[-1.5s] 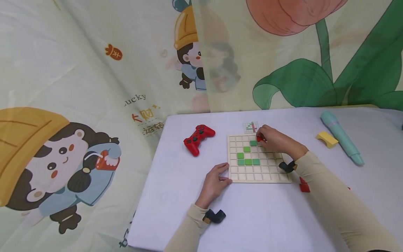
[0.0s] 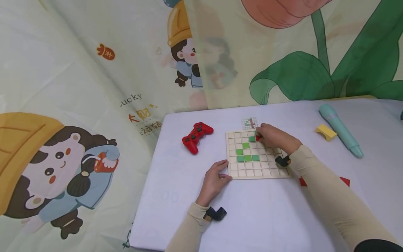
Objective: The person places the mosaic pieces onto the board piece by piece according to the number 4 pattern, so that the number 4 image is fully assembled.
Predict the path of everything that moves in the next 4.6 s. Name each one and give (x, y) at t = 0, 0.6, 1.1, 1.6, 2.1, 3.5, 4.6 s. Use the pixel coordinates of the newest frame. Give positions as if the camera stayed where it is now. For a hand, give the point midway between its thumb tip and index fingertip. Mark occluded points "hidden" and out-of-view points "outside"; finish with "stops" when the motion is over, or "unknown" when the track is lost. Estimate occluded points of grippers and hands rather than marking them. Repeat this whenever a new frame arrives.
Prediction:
red square mosaic tile: (303, 174) (303, 174) (304, 173) (305, 172) (294, 156) (259, 143) (260, 144)
right hand: (258, 141) (291, 140) (301, 179) (301, 177) (292, 161) (258, 148) (296, 158)

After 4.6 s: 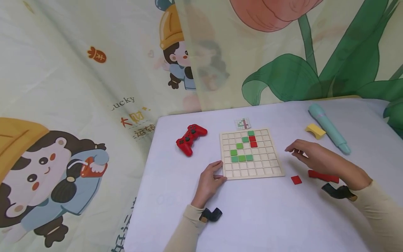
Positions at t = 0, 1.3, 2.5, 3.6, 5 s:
red square mosaic tile: (297, 180) (294, 178) (254, 149) stops
right hand: (288, 156) (290, 183) (252, 152) (276, 150) (334, 180)

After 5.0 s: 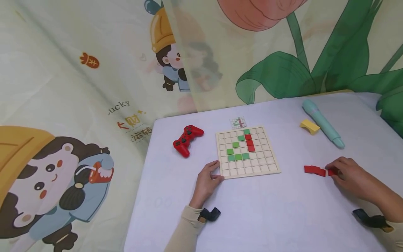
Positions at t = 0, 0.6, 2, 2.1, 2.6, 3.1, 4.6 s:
red square mosaic tile: (331, 172) (307, 154) (252, 154) stops
red square mosaic tile: (308, 169) (308, 169) (308, 169) (308, 169) (308, 169) (308, 169) (280, 157)
right hand: (329, 175) (303, 158) (249, 157) (250, 157) (252, 158) (304, 158) (277, 162)

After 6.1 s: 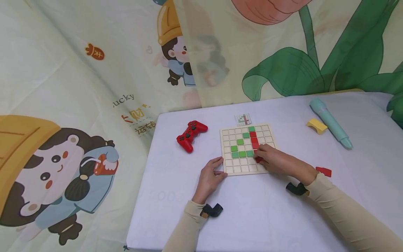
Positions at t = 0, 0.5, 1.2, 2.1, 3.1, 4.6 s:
red square mosaic tile: (320, 170) (320, 170) (319, 170) (271, 162) (260, 167) (261, 166)
right hand: (257, 163) (310, 158) (314, 173) (268, 167) (259, 172) (316, 170)

